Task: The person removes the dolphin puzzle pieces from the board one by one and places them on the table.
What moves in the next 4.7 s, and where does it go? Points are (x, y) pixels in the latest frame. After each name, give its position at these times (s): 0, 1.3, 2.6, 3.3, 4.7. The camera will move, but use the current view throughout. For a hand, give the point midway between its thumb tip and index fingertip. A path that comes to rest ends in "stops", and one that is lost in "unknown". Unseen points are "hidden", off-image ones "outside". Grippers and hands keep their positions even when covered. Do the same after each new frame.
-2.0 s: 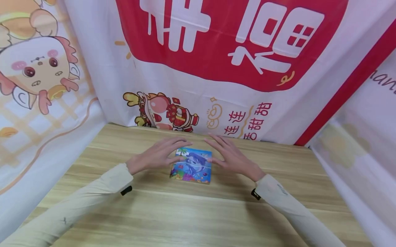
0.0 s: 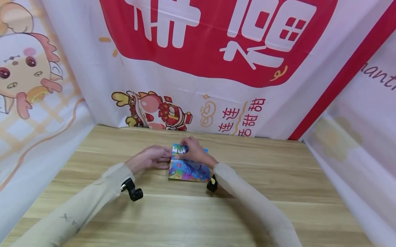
palm tree corner puzzle piece: (179, 149) (178, 149) (183, 146) (199, 146) (218, 154)
right hand: (175, 152) (175, 149) (180, 144) (196, 143) (215, 151)

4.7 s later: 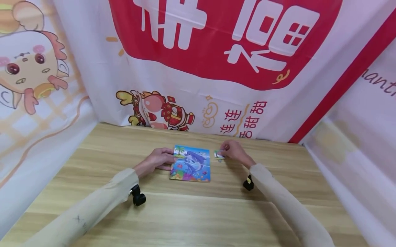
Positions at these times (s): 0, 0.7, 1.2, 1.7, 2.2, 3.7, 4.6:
blue and purple dolphin-back puzzle piece: (192, 151) (192, 151) (192, 151) (192, 151) (192, 151) (196, 150) (210, 149)
right hand: (217, 152) (218, 151) (213, 142) (196, 146) (188, 153) (190, 148) (208, 146)

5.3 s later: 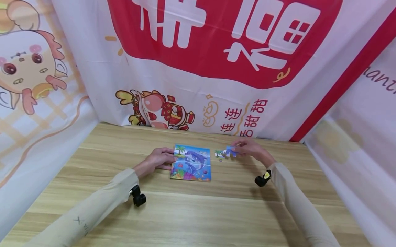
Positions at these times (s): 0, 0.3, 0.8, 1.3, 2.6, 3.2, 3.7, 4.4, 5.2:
right hand: (229, 148) (231, 150) (232, 151) (231, 152) (215, 147) (200, 153) (198, 154) (198, 154) (198, 151)

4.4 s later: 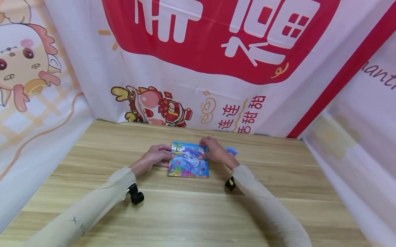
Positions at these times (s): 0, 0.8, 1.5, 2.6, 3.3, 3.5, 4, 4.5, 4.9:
light blue corner puzzle piece: (202, 150) (202, 148) (207, 148) (241, 150) (243, 153) stops
right hand: (196, 151) (196, 148) (204, 145) (240, 147) (242, 150) (242, 151) (242, 148) (228, 146) (207, 148)

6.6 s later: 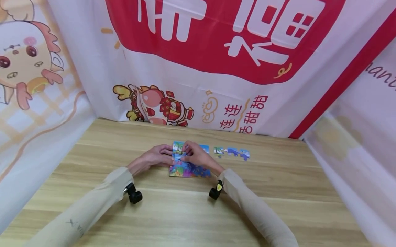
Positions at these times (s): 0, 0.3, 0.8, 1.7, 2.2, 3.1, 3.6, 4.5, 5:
blue sea edge puzzle piece: (179, 157) (178, 156) (179, 156) (200, 156) (215, 159) (220, 164) stops
right hand: (180, 155) (180, 154) (181, 155) (202, 149) (216, 156) (222, 159) (221, 160) (211, 156) (199, 152)

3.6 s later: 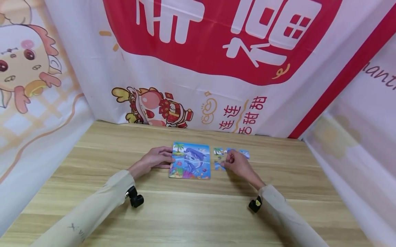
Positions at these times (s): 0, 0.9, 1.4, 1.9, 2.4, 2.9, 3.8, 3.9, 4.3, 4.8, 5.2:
purple and white dolphin-body puzzle piece: (191, 160) (191, 160) (191, 160) (191, 160) (190, 158) (190, 157) (192, 158) (192, 158) (193, 158) (198, 158) (210, 158)
right hand: (221, 161) (211, 157) (199, 153) (187, 158) (186, 158) (185, 158) (191, 153) (190, 153) (190, 152) (197, 150) (210, 151)

